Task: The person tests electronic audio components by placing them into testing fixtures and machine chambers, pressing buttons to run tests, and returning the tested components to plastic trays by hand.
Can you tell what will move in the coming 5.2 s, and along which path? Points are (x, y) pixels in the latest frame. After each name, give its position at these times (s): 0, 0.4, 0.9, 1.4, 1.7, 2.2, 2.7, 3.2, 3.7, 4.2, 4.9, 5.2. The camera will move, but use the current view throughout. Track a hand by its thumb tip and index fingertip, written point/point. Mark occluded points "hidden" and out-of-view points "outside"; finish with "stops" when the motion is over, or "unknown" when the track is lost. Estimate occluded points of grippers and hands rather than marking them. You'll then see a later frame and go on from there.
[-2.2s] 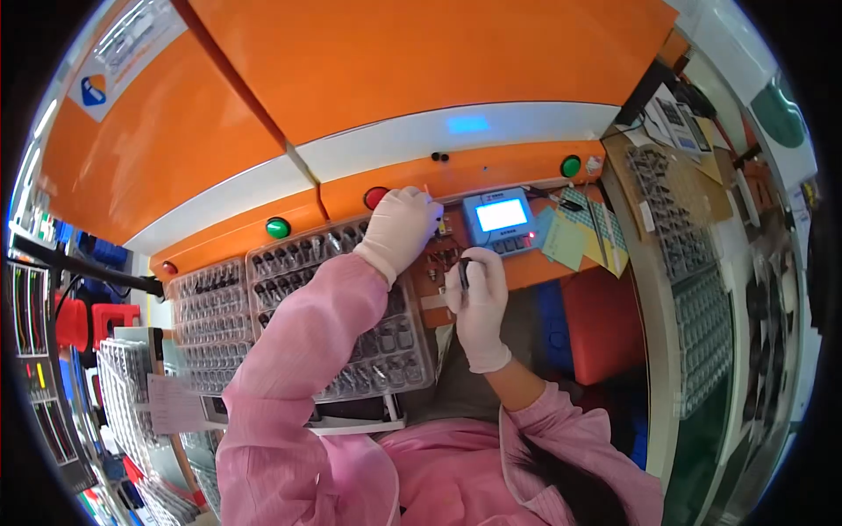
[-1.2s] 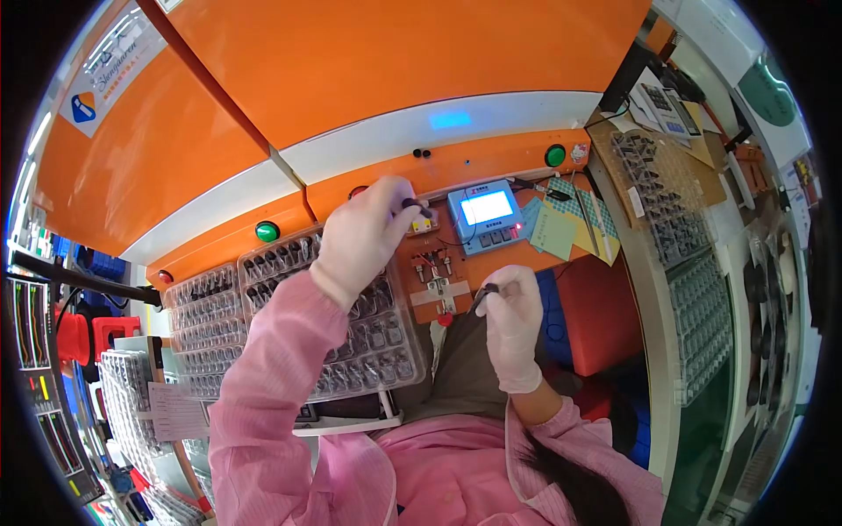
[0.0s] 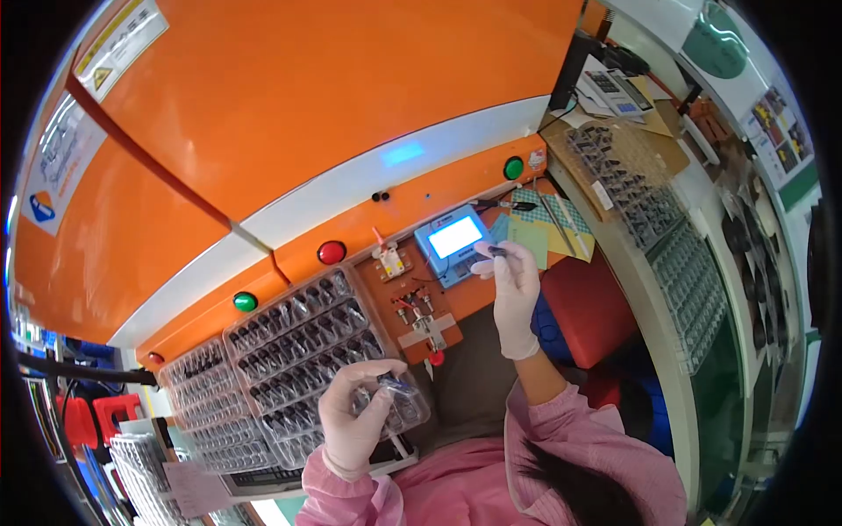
black stem earbud: (392, 383) (314, 379) (337, 246) (332, 231) (332, 232) (332, 227) (335, 223) (334, 223) (336, 224) (361, 161) (329, 125) (328, 125)
black stem earbud: (497, 251) (523, 243) (523, 240) (532, 242) hidden hidden hidden hidden hidden (430, 119) hidden hidden
left hand: (389, 395)/(388, 371) (319, 386)/(315, 365) (327, 257)/(331, 242) (333, 240)/(337, 226) (333, 241)/(337, 227) (331, 237)/(335, 224) (332, 233)/(335, 219) (333, 235)/(336, 222) (331, 235)/(332, 217) (354, 170)/(359, 154) (325, 137)/(324, 122) (324, 137)/(324, 120)
right hand: (494, 262)/(495, 249) (523, 250)/(528, 241) (524, 248)/(524, 238) (534, 250)/(531, 238) (729, 421)/(728, 409) unknown

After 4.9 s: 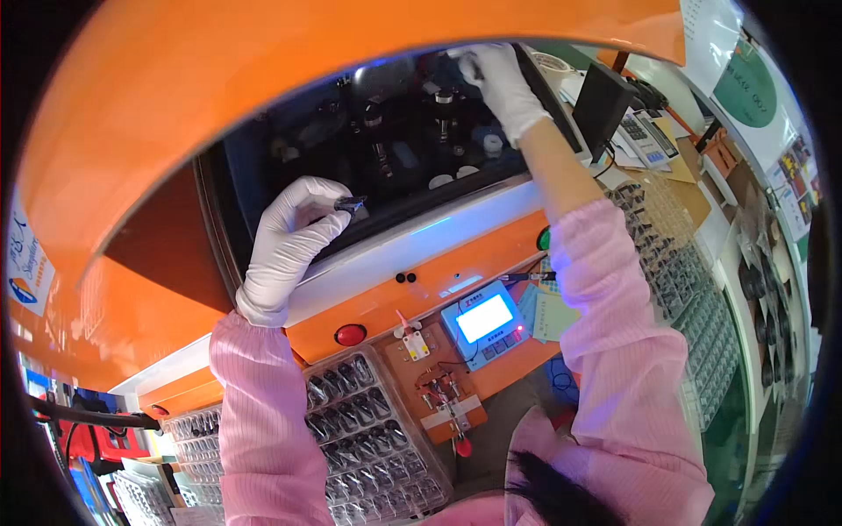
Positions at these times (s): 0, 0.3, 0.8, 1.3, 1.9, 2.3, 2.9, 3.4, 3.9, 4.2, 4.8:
black stem earbud: (349, 204) (347, 203) (334, 196) (319, 185) (406, 101) (367, 74) (370, 109) (371, 118) (378, 118) (378, 118) hidden
left hand: (345, 222)/(344, 204) (343, 221)/(344, 201) (336, 210)/(337, 194) (319, 199)/(320, 184) (399, 105)/(400, 95) (366, 70)/(368, 62) (362, 113)/(363, 101) (379, 118)/(356, 112) (396, 291)/(383, 287) (356, 334)/(349, 331) (341, 320)/(339, 314)
right hand: (443, 55)/(444, 57) (446, 80)/(453, 90) (439, 86)/(453, 87) (445, 89)/(455, 83) (506, 49)/(483, 63) (510, 48)/(485, 62) (509, 53)/(483, 66) (510, 52)/(482, 65) (517, 59)/(493, 68) (546, 146)/(532, 149) (557, 226)/(562, 231)

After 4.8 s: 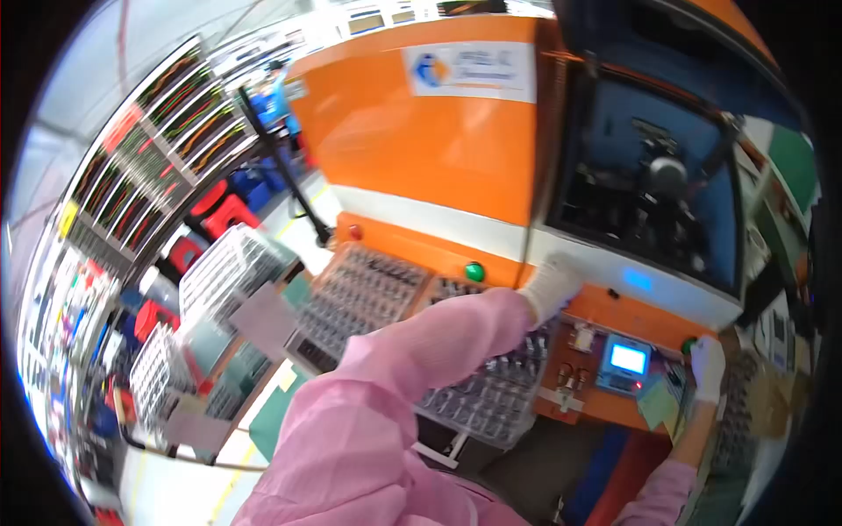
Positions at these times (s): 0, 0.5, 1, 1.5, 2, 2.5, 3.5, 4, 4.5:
black stem earbud: hidden hidden (519, 405) (511, 393) (595, 397) (594, 409) (556, 394) stops
black stem earbud: hidden hidden (504, 455) (407, 356) (352, 289) (362, 254) hidden hidden hidden
left hand: (563, 286)/(564, 283) (592, 352)/(590, 349) (521, 472)/(519, 470) (502, 398)/(505, 384) (351, 294)/(350, 288) (363, 251)/(357, 254) (549, 404)/(560, 389) (537, 401)/(538, 382) (545, 394)/(561, 377)
right hand: (699, 344)/(700, 351) (660, 346)/(657, 353) (531, 398)/(530, 409) (516, 394)/(514, 407) (616, 363)/(602, 376) (617, 375)/(605, 385) (572, 387)/(577, 356) (548, 402)/(565, 379) (555, 402)/(567, 386)

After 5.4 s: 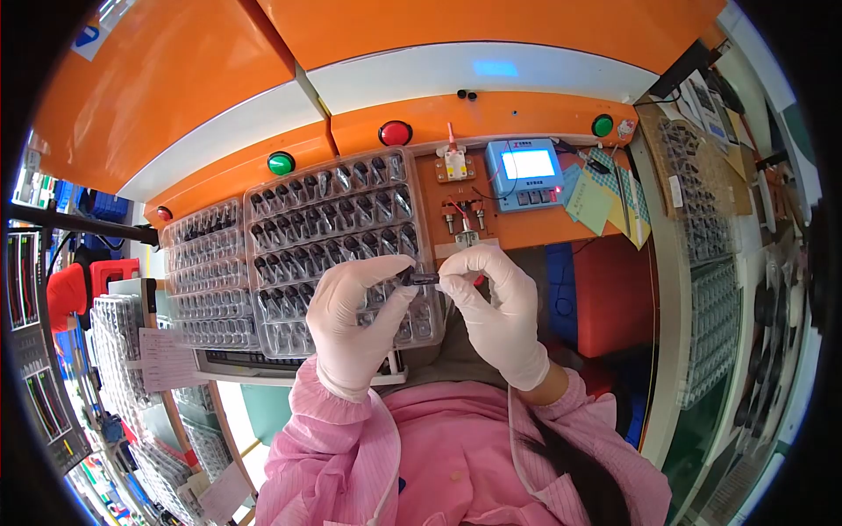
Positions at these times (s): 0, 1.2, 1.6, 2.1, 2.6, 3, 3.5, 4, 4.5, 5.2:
black stem earbud: (418, 277) (415, 271) (416, 272) (438, 288) (460, 162) (442, 159) (411, 155) (367, 150) (228, 336) (229, 333)
red-handled toggle clamp lever: (474, 277) (474, 277) (474, 277) (474, 277) (474, 277) (475, 277) (470, 227) (473, 282) stops
left hand: (410, 292)/(399, 269) (398, 282)/(390, 262) (407, 286)/(395, 265) (416, 290)/(420, 268) (460, 167)/(456, 154) (456, 162)/(448, 150) (460, 163)/(452, 153) (362, 162)/(359, 139) (228, 340)/(219, 324) (226, 336)/(218, 318)
right hand: (442, 282)/(447, 275) (442, 271)/(446, 266) (441, 271)/(442, 262) (453, 292)/(442, 276) (523, 251)/(512, 236) (492, 271)/(487, 255) (467, 237)/(477, 234) (455, 262)/(457, 252) (309, 289)/(304, 286) (326, 275)/(302, 272)

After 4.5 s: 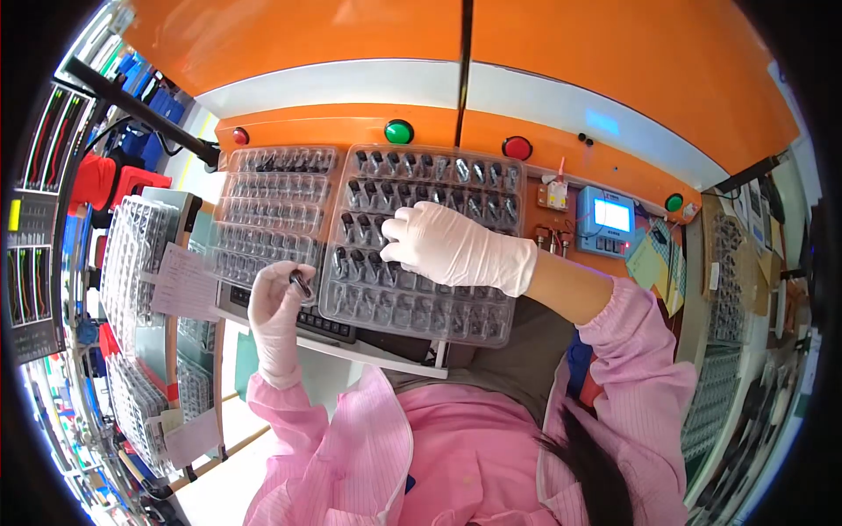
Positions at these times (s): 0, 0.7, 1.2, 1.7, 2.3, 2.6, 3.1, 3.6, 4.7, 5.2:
black stem earbud: (300, 281) (307, 278) (338, 273) (340, 270) (332, 272) (332, 276) (322, 279) (325, 281) (331, 270) (328, 270)
black stem earbud: hidden (448, 254) (571, 194) (563, 193) stops
red-handled toggle clamp lever: (556, 301) (556, 301) (556, 301) (556, 301) (559, 259) hidden hidden hidden hidden hidden
left hand: (298, 285)/(293, 266) (304, 280)/(298, 259) (336, 276)/(332, 250) (340, 271)/(337, 250) (332, 272)/(329, 250) (333, 276)/(330, 253) (317, 290)/(319, 260) (319, 291)/(322, 264) (329, 272)/(326, 246) (327, 270)/(322, 248)
right hand: (407, 261)/(403, 257) (468, 252)/(456, 241) (569, 197)/(570, 187) (572, 288)/(571, 261) (554, 261)/(557, 253) (560, 285)/(564, 275) (561, 273)/(563, 273) (559, 261)/(560, 264) (561, 267)/(569, 268) (561, 273)/(567, 273)

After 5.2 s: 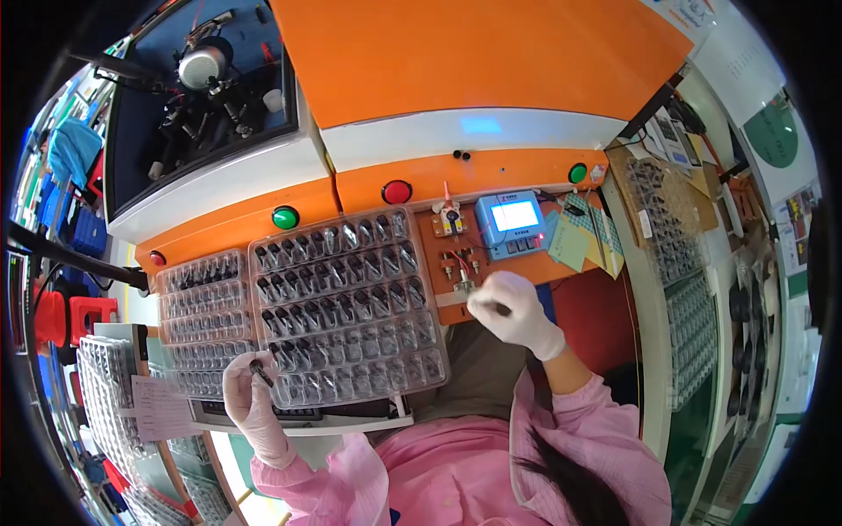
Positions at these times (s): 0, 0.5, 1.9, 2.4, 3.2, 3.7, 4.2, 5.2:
black stem earbud: (262, 372) (152, 275) (157, 129) (152, 136) (157, 91) (147, 92) (165, 105) (148, 123)
black stem earbud: (453, 218) (458, 221) hidden hidden (217, 87) stops
left hand: (261, 373)/(250, 355) (167, 275)/(155, 262) (166, 133)/(163, 131) (165, 137)/(161, 135) (165, 99)/(168, 92) (150, 99)/(153, 90) (164, 110)/(164, 106) (156, 265)/(149, 261)
right hand: (473, 298)/(478, 296) (452, 217)/(452, 205) (210, 76)/(220, 80) (209, 81)/(223, 71) (234, 23)/(230, 46) (244, 19)/(226, 43) (242, 20)/(225, 45) (254, 204)/(263, 191)

